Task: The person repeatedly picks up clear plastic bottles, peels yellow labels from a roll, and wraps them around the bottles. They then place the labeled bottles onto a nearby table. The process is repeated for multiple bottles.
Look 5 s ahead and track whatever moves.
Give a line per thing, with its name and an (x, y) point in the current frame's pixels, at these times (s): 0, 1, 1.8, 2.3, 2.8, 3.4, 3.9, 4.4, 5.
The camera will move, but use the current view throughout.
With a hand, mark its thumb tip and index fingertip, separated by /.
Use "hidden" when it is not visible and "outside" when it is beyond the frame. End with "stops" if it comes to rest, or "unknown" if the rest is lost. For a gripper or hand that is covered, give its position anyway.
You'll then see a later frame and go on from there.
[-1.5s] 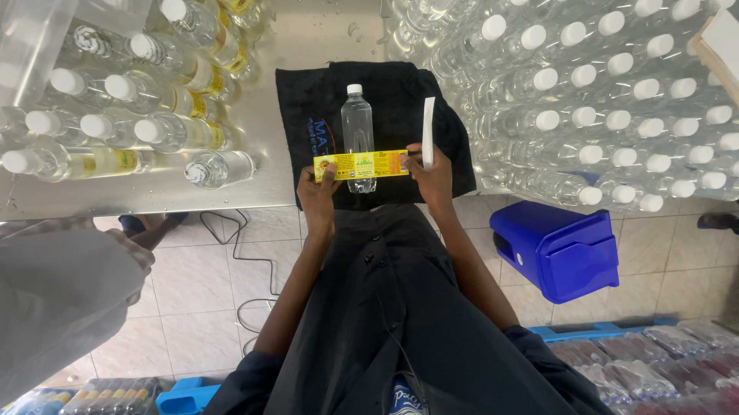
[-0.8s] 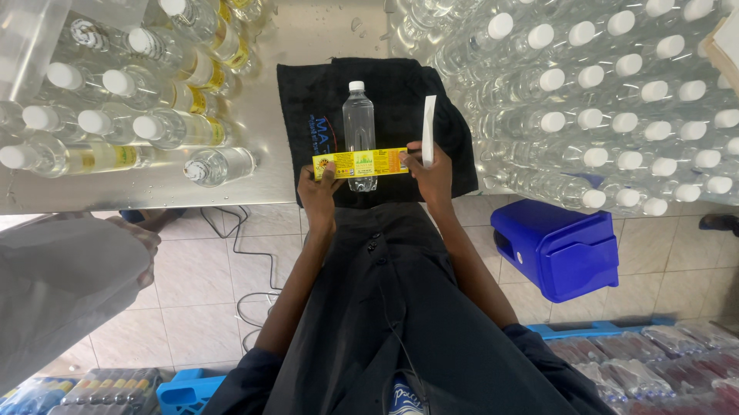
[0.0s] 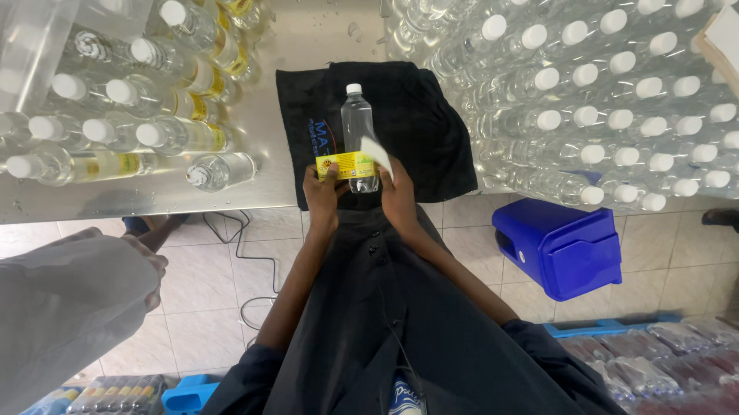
clear plastic bottle with white cap: (359, 138) (351, 135) (287, 232) (154, 180) (139, 173) stops
clear plastic bottle with crinkled white cap: (223, 172) (223, 172) (223, 172) (250, 161) (387, 138) stops
yellow bottle label: (352, 165) (354, 157) (298, 249) (179, 179) (164, 170) stops
white backing paper strip: (378, 157) (386, 129) (329, 162) (237, 193) (369, 116) (471, 142) outside hidden hidden
yellow bottle label: hidden hidden hidden hidden hidden hidden hidden outside (532, 144)
white backing paper strip: hidden hidden hidden hidden hidden hidden hidden outside (532, 144)
left hand: (333, 162)/(328, 167) (370, 175)/(342, 148) (322, 248)/(306, 213) (202, 167)/(156, 165) (187, 171)/(133, 196) (465, 166)/(469, 165) (541, 163)/(542, 154) (532, 157)/(531, 152) (503, 141)/(495, 122)
right hand: (383, 164)/(380, 148) (367, 141)/(360, 149) (323, 188)/(321, 174) (237, 186)/(245, 141) (376, 135)/(398, 123) (473, 171)/(466, 187) outside (733, 91)/outside (532, 184)/(564, 153)

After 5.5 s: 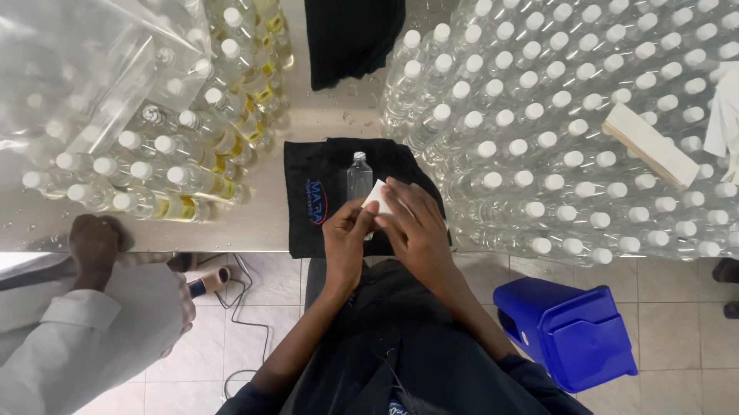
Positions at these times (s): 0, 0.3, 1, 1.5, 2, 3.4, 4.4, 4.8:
yellow bottle label: (382, 201) (376, 213) (397, 220) (380, 203) (375, 227) (383, 243) (376, 227) (375, 213)
white backing paper strip: (382, 201) (376, 213) (397, 220) (380, 203) (375, 227) (383, 243) (376, 227) (375, 213)
left hand: (375, 204)/(376, 195) (357, 207)/(357, 198) (402, 254)/(387, 212) (365, 236)/(357, 223) (356, 236)/(353, 228) (367, 248)/(363, 227) (327, 222)/(329, 219) (329, 220)/(290, 203)
right hand: (375, 217)/(384, 189) (365, 221)/(377, 191) (417, 198)/(426, 188) (363, 246)/(352, 223) (361, 244)/(362, 218) (370, 251)/(382, 221) (392, 253)/(406, 206) (423, 236)/(429, 218)

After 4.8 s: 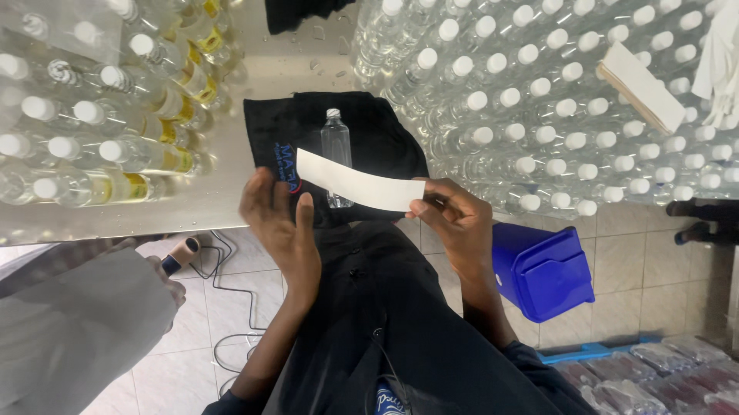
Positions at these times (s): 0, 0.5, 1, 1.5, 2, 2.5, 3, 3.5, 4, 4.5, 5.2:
yellow bottle label: (359, 184) (383, 221) (399, 214) (409, 218) (406, 227) (376, 192) (368, 173) (390, 208) (385, 215) (386, 212) (332, 204)
white backing paper strip: (359, 184) (383, 221) (399, 214) (409, 218) (406, 215) (374, 201) (405, 169) (395, 208) (402, 191) (399, 193) (382, 184)
left hand: (307, 195)/(259, 180) (404, 236)/(388, 192) (404, 241)/(408, 218) (390, 231)/(403, 220) (397, 229)/(397, 214) (322, 185)/(347, 184) (312, 187)/(325, 175) (388, 209)/(382, 186) (377, 195)/(379, 188) (380, 200)/(382, 194) (303, 205)/(311, 204)
right hand: (413, 206)/(418, 185) (406, 226)/(410, 202) (402, 226)/(406, 218) (397, 226)/(399, 228) (395, 226)/(394, 223) (397, 215)/(400, 214) (452, 176)/(454, 177) (395, 190)/(389, 181) (388, 201)/(387, 190) (405, 184)/(403, 186) (421, 186)/(410, 172)

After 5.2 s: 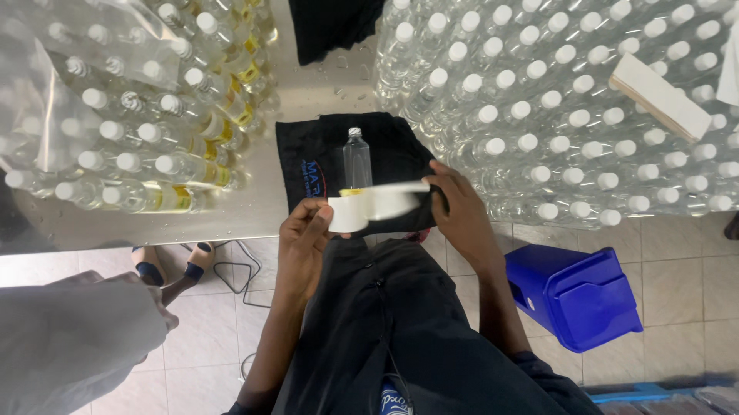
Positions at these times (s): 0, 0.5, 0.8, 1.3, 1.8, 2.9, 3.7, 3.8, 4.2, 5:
yellow bottle label: (352, 209) (349, 214) (323, 198) (345, 183) (340, 187) (368, 198) (363, 196) stops
white backing paper strip: (400, 191) (372, 209) (432, 189) (373, 187) (409, 164) (435, 185) (411, 180) stops
left hand: (325, 208)/(333, 208) (312, 211)/(313, 205) (288, 201)/(279, 188) (335, 212)/(331, 176) (325, 194)/(321, 172) (355, 205)/(350, 201) (349, 195)/(345, 198) (349, 195)/(344, 197) stops
right hand: (437, 194)/(427, 181) (384, 212)/(364, 188) (448, 200)/(442, 189) (352, 205)/(366, 183) (383, 186)/(383, 175) (398, 193)/(408, 192) (392, 187)/(397, 193) stops

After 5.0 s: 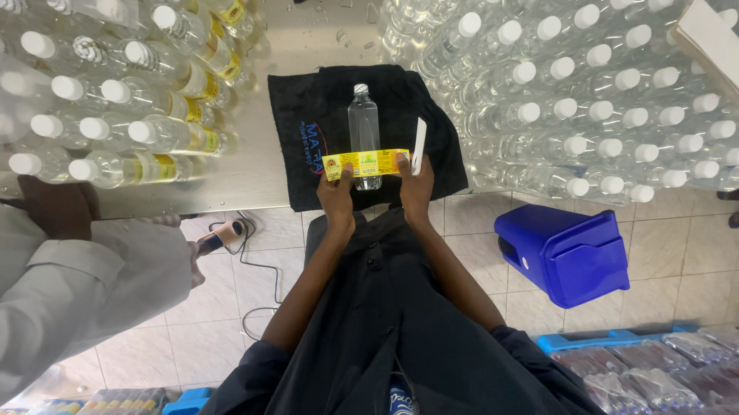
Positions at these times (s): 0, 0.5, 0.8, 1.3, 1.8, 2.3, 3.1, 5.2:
yellow bottle label: (366, 164) (361, 163) (354, 162) (351, 155) (356, 158) (359, 159) (369, 140) hidden
white backing paper strip: (418, 145) (403, 146) (401, 146) (399, 141) (385, 155) (387, 158) (386, 174) outside
left hand: (351, 167)/(340, 163) (351, 163)/(341, 160) (346, 159)/(340, 161) (346, 154)/(344, 161) (355, 154)/(348, 155) (360, 159)/(318, 158) (390, 152)/(357, 134) (296, 175)/(268, 175)
right hand: (397, 155)/(402, 162) (386, 153)/(392, 158) (377, 152)/(381, 160) (396, 154)/(389, 142) (375, 157)/(372, 158) (371, 158)/(364, 160) (373, 167)/(364, 155) outside

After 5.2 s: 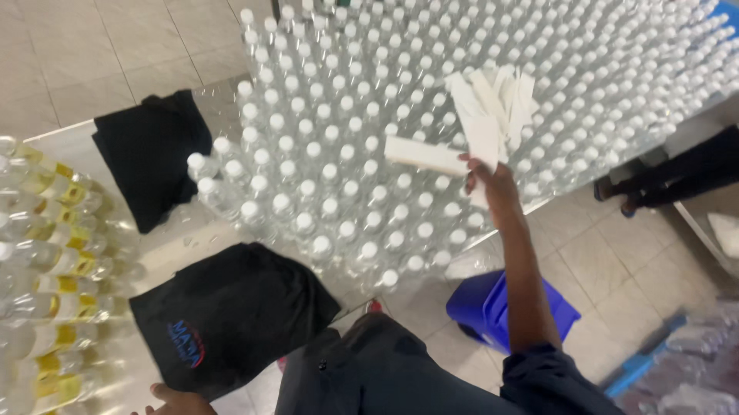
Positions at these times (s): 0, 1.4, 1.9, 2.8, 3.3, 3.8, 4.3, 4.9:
clear plastic bottle with white cap: hidden hidden hidden hidden (318, 254) (269, 306) (255, 299) (222, 330)
label with white backing: hidden (416, 138) (422, 144) (265, 365) (141, 414) (137, 409) (129, 403) (87, 414)
left hand: (188, 365)/(159, 378) (298, 343)/(281, 338) (297, 346)/(290, 338) (245, 374)/(255, 354) outside/(131, 406) (113, 414)/(114, 399) outside/(95, 405) outside
right hand: (473, 164)/(462, 161) (435, 158)/(436, 136) (435, 162)/(436, 142) (324, 257)/(317, 239) (299, 251)/(310, 236) (227, 281)/(243, 277) (220, 276)/(236, 252) (214, 322)/(218, 307)

